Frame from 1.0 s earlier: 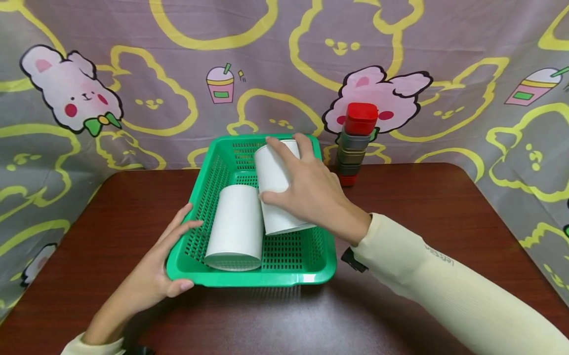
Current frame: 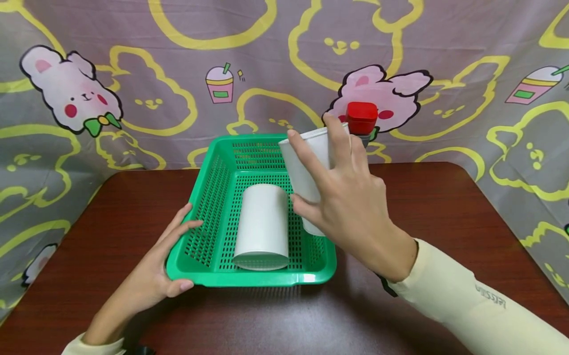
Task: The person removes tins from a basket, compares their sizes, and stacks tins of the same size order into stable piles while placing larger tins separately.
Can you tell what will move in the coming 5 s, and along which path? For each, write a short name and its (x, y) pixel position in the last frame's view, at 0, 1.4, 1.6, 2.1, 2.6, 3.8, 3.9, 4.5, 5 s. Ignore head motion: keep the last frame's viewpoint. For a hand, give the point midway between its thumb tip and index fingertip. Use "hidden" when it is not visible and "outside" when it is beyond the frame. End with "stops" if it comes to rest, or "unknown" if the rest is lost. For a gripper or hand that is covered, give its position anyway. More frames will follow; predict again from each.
white cylindrical tin: (320, 179) (412, 165) (406, 165) (399, 171) (399, 169) stops
right hand: (293, 165) (396, 149) (393, 148) (392, 153) (396, 155) (394, 156) (394, 156) (390, 162) (344, 175)

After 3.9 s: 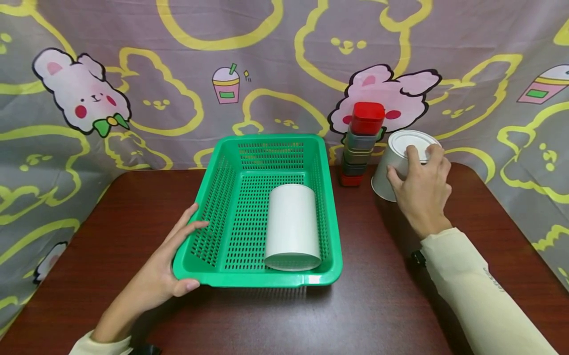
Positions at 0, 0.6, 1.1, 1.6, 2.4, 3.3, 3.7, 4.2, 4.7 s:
right hand: (402, 157) (398, 163) (350, 176) (292, 192) (266, 205) (261, 210) stops

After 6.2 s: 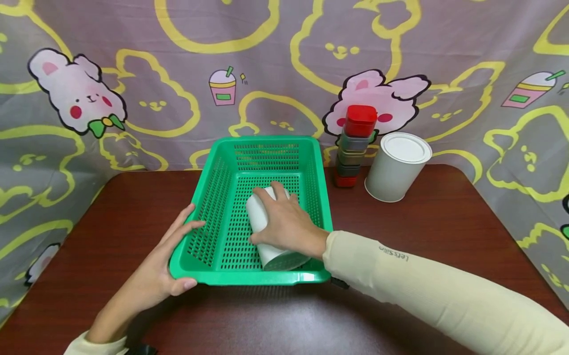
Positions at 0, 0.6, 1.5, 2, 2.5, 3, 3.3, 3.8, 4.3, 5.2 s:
white cylindrical tin: (277, 228) (274, 219) (289, 189) (320, 188) (354, 190) (383, 204) (391, 210) (394, 215) (397, 216) (402, 218)
right hand: (249, 214) (249, 205) (271, 170) (299, 171) (338, 185) (370, 193) (379, 197) (383, 201) (387, 203) (396, 200)

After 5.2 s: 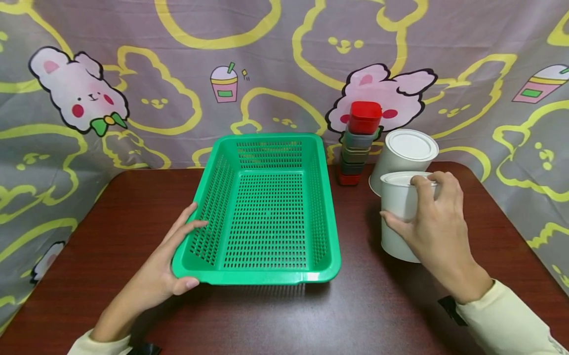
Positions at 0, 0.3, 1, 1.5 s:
white cylindrical tin: (408, 217) (411, 217) (414, 209) (415, 207)
right hand: (401, 199) (405, 199) (414, 204) (412, 202)

